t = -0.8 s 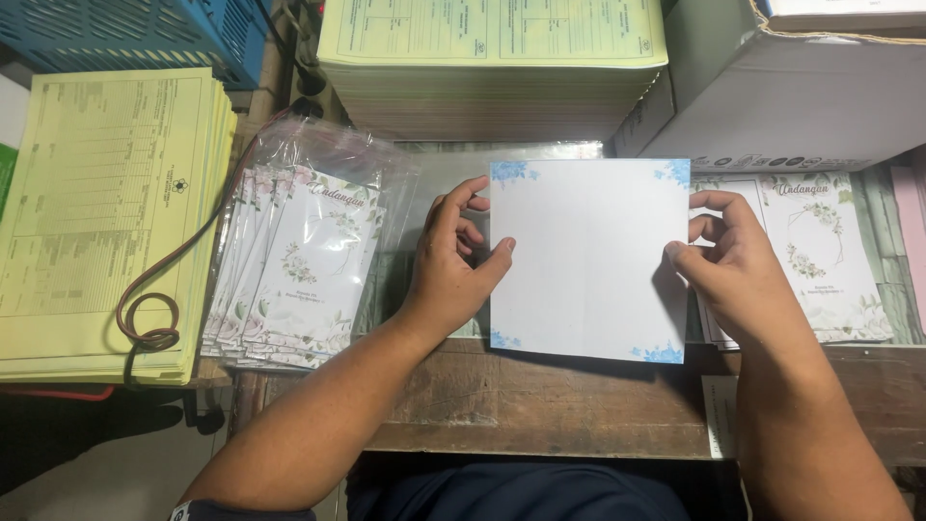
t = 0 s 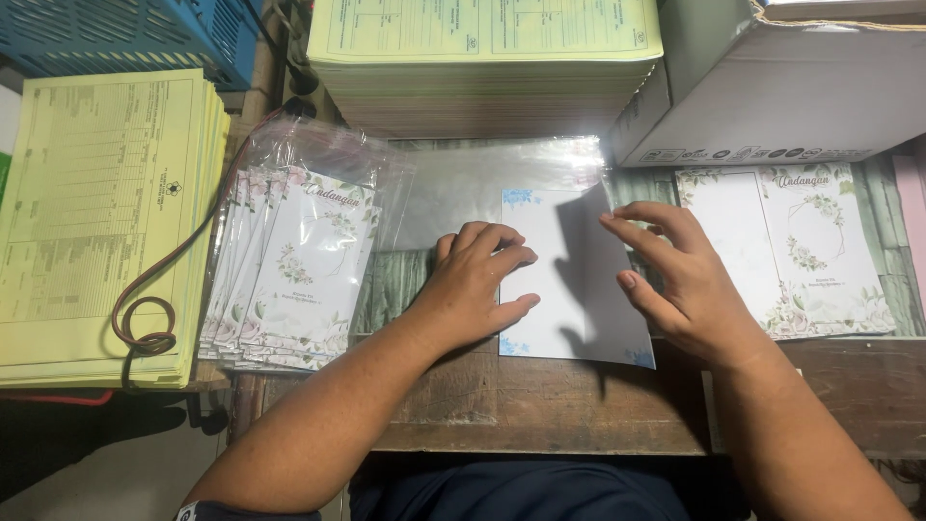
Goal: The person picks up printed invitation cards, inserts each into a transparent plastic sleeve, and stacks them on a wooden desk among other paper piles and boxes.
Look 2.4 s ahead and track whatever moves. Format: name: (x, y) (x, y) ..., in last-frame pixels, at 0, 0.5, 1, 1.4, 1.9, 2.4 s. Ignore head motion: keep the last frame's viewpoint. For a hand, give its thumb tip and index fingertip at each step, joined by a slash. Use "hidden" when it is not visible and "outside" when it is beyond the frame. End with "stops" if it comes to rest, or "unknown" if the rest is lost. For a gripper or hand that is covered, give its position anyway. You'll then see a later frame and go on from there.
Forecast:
white floral invitation card: (576, 275) (564, 277) (557, 275) (554, 274) (548, 273) (547, 274)
left hand: (534, 303)/(532, 266) (535, 303)/(535, 264) (520, 282)/(526, 260) (529, 290)/(528, 248) (531, 297)/(526, 255) (542, 329)/(528, 254)
right hand: (622, 273)/(605, 221) (574, 307)/(553, 251) (564, 309)/(539, 253) (561, 297)/(533, 246) (539, 310)/(532, 244) (564, 285)/(571, 211)

